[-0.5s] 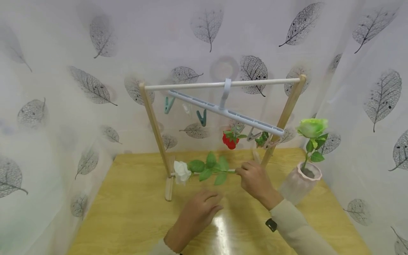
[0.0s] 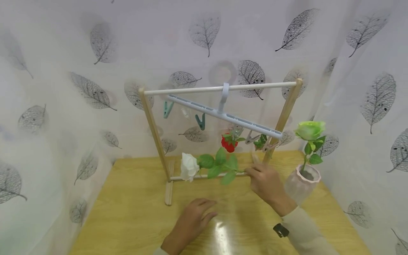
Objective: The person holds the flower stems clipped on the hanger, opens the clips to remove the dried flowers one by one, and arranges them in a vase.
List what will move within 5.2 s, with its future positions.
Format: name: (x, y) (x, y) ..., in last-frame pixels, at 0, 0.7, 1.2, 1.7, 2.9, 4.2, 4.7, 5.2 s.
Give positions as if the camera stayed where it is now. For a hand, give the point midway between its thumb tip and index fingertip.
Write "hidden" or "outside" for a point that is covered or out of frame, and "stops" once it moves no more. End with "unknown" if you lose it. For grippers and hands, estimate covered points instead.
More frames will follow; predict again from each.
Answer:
white rose: (208, 164) (226, 152) (250, 141) (282, 130) (328, 122) (305, 148) (307, 162) (306, 162)
right hand: (247, 172) (264, 166) (280, 163) (300, 161) (314, 162) (312, 172) (314, 177) (304, 183)

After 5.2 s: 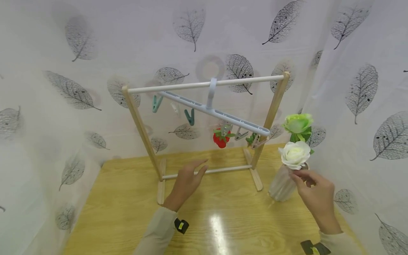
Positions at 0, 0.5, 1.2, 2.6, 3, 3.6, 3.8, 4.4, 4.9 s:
red rose: (222, 137) (222, 137) (224, 137) (224, 142) (225, 144) (225, 145) (226, 143) (225, 143) (223, 146)
left hand: (208, 164) (215, 143) (224, 133) (225, 137) stops
right hand: (294, 176) (275, 180) (246, 170) (231, 138) (234, 135) (234, 136) (233, 141) (228, 139) (229, 128)

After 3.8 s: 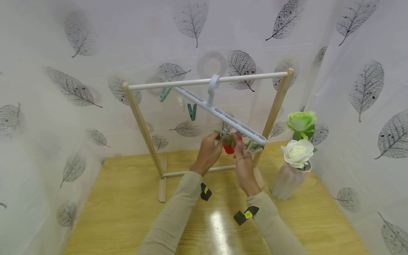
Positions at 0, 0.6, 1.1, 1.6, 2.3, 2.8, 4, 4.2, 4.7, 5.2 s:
red rose: (230, 142) (228, 142) (227, 144) (227, 146) (227, 147) (226, 149) (215, 154) (210, 156) (202, 165) (192, 176)
left hand: (226, 136) (226, 137) (226, 137) (227, 138) (227, 140) (227, 141) (217, 150) (213, 153) (205, 164) (203, 174)
right hand: (235, 139) (230, 137) (231, 126) (227, 123) (231, 124) (231, 123) (229, 127) (226, 133) (228, 153) (233, 173)

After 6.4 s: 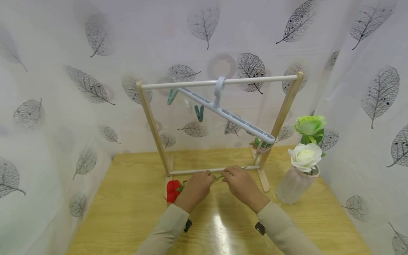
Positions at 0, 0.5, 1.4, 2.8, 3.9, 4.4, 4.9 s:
red rose: (191, 185) (190, 185) (194, 181) (240, 167) (378, 140) (371, 127) (366, 134)
left hand: (210, 182) (210, 183) (223, 178) (222, 207) (219, 202) (217, 199) (216, 187)
right hand: (221, 177) (222, 180) (231, 180) (262, 185) (340, 168) (335, 156) (325, 160)

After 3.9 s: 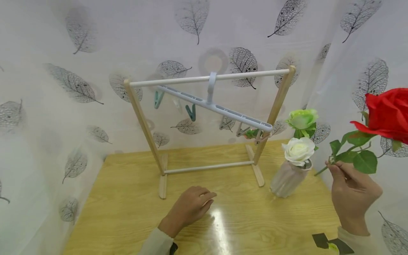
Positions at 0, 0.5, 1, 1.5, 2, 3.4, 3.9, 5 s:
red rose: (369, 133) (362, 121) (357, 127) (347, 130) (341, 132) (337, 151) (341, 166) (341, 166)
left hand: (214, 200) (212, 197) (211, 184) (219, 181) (218, 182) (219, 184) (223, 177) (252, 141)
right hand: (332, 162) (327, 150) (318, 154) (313, 158) (311, 161) (312, 166) (312, 177) (269, 167)

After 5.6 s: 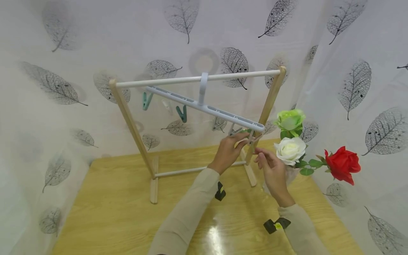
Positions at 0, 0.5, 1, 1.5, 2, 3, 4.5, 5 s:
small pink flower: (242, 135) (242, 139) (244, 142) (242, 145) (242, 150) (242, 155) (209, 168) (201, 176)
left hand: (248, 138) (248, 140) (246, 143) (245, 144) (246, 148) (244, 151) (210, 168) (201, 175)
right hand: (257, 152) (258, 140) (254, 134) (254, 136) (254, 136) (259, 131) (247, 153) (240, 167)

